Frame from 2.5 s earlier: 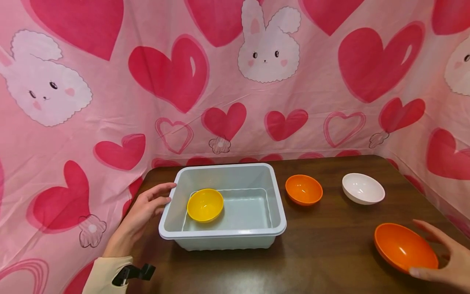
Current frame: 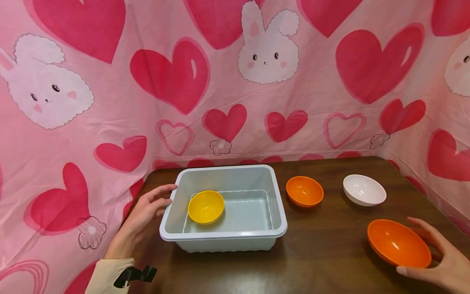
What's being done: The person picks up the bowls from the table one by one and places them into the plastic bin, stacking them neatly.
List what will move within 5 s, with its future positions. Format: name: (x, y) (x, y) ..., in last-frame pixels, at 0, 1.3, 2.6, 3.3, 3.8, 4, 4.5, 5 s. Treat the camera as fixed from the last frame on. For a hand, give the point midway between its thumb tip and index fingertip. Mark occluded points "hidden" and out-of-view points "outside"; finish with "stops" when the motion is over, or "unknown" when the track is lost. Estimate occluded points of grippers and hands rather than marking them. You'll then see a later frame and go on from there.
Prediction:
orange bowl: (399, 244) (385, 229) (363, 217) (349, 207) (341, 201) (338, 197) (322, 193) (306, 189)
right hand: (406, 236) (393, 227) (371, 215) (354, 205) (346, 200) (343, 196) (326, 192) (311, 185)

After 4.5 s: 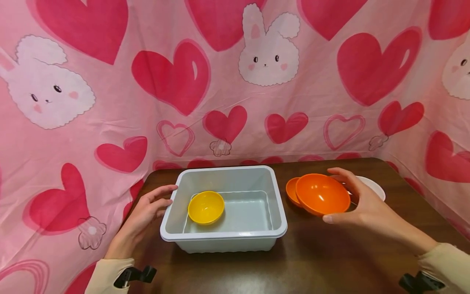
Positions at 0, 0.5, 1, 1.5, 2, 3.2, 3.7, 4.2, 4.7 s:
orange bowl: (322, 195) (307, 191) (289, 185) (272, 181) (256, 178) (217, 179) (206, 178) (202, 182) (198, 189)
right hand: (327, 194) (311, 188) (292, 182) (274, 179) (257, 177) (217, 174) (206, 175) (202, 180) (198, 186)

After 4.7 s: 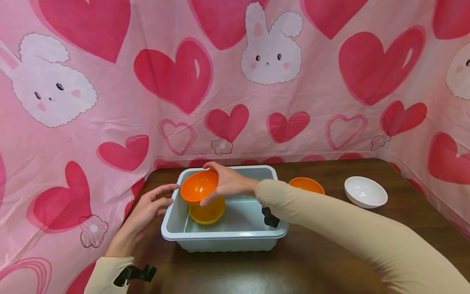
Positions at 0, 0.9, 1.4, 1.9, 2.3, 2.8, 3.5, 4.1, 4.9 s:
orange bowl: (200, 187) (201, 197) (202, 200) (203, 203) (204, 203) stops
right hand: (200, 184) (202, 196) (203, 199) (204, 202) (205, 203) (205, 204) (205, 207) stops

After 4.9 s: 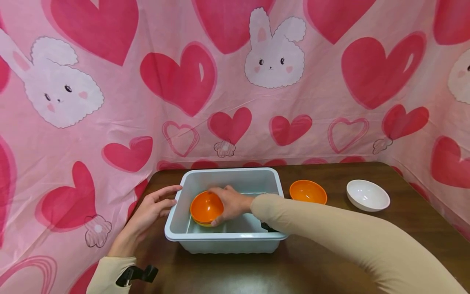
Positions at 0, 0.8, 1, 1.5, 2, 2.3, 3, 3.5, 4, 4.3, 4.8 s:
right hand: (208, 209) (209, 210) (210, 210) (210, 209) (205, 211) (206, 210) (206, 209) (208, 207) (211, 198) (214, 194) (228, 195)

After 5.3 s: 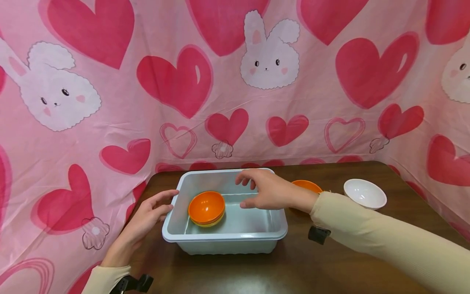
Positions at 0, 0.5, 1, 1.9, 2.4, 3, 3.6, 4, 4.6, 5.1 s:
right hand: (237, 197) (252, 204) (266, 215) (296, 228) (304, 231) (312, 227) (318, 212) (317, 205) (315, 200) (311, 196)

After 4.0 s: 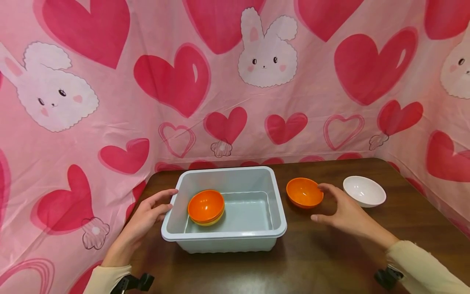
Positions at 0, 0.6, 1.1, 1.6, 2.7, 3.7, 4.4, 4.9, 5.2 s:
right hand: (316, 202) (314, 197) (311, 194) (309, 194) (307, 194) (311, 192) (316, 190) (316, 187) (317, 183)

